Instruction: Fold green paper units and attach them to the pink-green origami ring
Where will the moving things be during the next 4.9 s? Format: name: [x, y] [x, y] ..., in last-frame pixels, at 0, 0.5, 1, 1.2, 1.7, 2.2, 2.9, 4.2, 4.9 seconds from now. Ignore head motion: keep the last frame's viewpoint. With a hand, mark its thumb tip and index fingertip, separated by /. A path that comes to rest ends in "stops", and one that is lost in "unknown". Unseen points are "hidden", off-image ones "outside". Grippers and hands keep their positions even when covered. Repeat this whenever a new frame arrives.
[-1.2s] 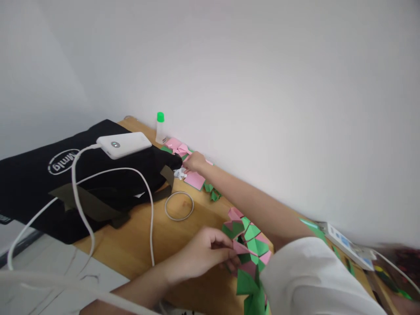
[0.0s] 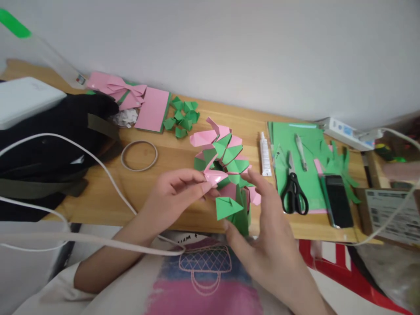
pink-green origami ring: [226, 171] [228, 176] [224, 169] [223, 169] [230, 168] [232, 163] [223, 176] [222, 177] [229, 178]
left hand: [211, 182]/[213, 189] [210, 199]/[211, 202] [202, 186]/[210, 188] [213, 178]/[216, 183] [225, 179]/[225, 180] [225, 165]/[225, 169] [222, 192]/[219, 190] [219, 199]/[217, 198] [225, 199]/[221, 200]
right hand: [230, 216]/[247, 171] [249, 202]/[244, 185] [258, 198]/[245, 179] [259, 194]/[247, 179] [262, 190]/[252, 175] [263, 177]/[249, 166] [240, 205]/[235, 196] [239, 212]/[235, 203] [248, 212]/[239, 203]

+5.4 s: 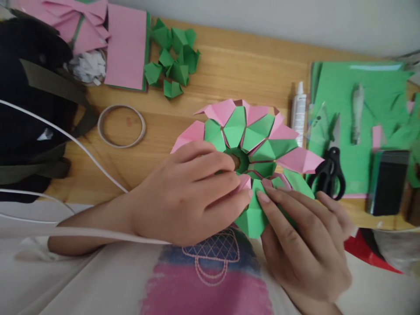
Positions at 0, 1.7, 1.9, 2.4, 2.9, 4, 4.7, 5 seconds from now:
pink-green origami ring: [245, 162] [248, 161] [247, 162] [246, 161] [248, 159] [252, 158] stops
left hand: [241, 198]/[247, 192] [246, 207]/[257, 198] [244, 205]/[257, 196] [237, 206]/[256, 195] [244, 206]/[256, 197] [242, 186]/[239, 193] [246, 192]/[240, 193] [247, 194]/[240, 193]

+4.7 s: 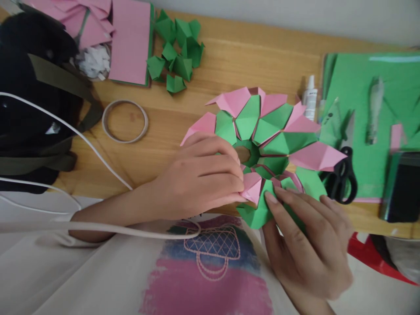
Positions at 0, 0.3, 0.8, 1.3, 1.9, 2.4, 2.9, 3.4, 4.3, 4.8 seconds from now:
pink-green origami ring: [256, 155] [256, 155] [256, 154] [257, 155] [264, 155] [266, 190] [254, 190] stops
left hand: [247, 191]/[242, 192] [249, 193]/[241, 192] [247, 192]/[243, 194] [248, 194]/[243, 194] [259, 192]/[250, 195] [255, 215]/[233, 219] [258, 221]/[239, 225] [257, 219]/[238, 225] [262, 229]/[272, 227] [262, 230]/[273, 227]
right hand: [270, 206]/[266, 197] [270, 206]/[265, 198] [269, 207]/[265, 198] [271, 207]/[267, 198] [295, 203]/[290, 193] [303, 227]/[284, 215] [284, 231]/[278, 232] [282, 233]/[281, 229] [288, 236]/[282, 231] [290, 237]/[284, 232]

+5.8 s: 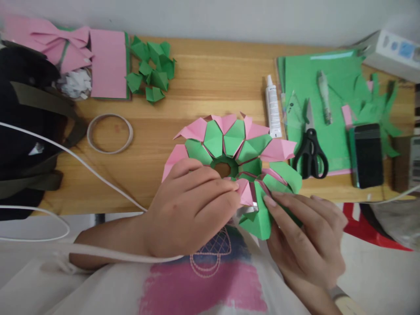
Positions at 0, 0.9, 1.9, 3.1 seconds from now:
left hand: [235, 197]/[236, 199] [236, 196]/[237, 198] [235, 199]/[240, 200] [235, 213]/[238, 212]
right hand: [271, 206]/[264, 204] [271, 207]/[262, 202] [266, 210]/[261, 197] [263, 222]/[257, 207]

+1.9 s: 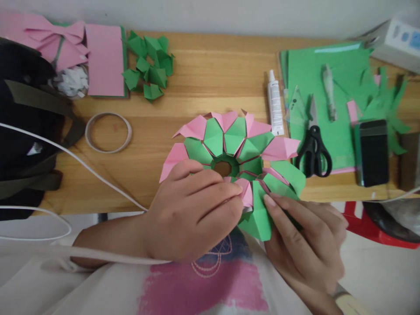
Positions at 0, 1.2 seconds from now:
left hand: [236, 200]/[240, 201] [236, 214]/[239, 212]
right hand: [267, 210]/[263, 198] [264, 222]/[258, 207]

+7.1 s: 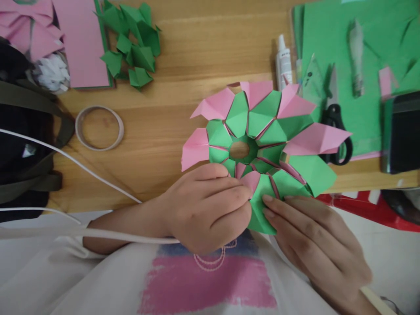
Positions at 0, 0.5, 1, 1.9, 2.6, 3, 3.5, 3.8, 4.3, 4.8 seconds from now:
left hand: [244, 209]/[247, 211] [246, 203]/[246, 209] [249, 204]/[245, 211] [250, 196]/[248, 200] [256, 197]/[255, 197] [264, 193]/[262, 196] [256, 196]/[257, 198] stops
right hand: [272, 223]/[264, 217] [273, 224]/[264, 219] [274, 223]/[266, 217] [279, 224]/[269, 219] [279, 219]/[273, 216] [276, 218]/[275, 220] [279, 209]/[273, 202] [281, 212]/[270, 200] [276, 212]/[269, 200] [275, 212]/[265, 198]

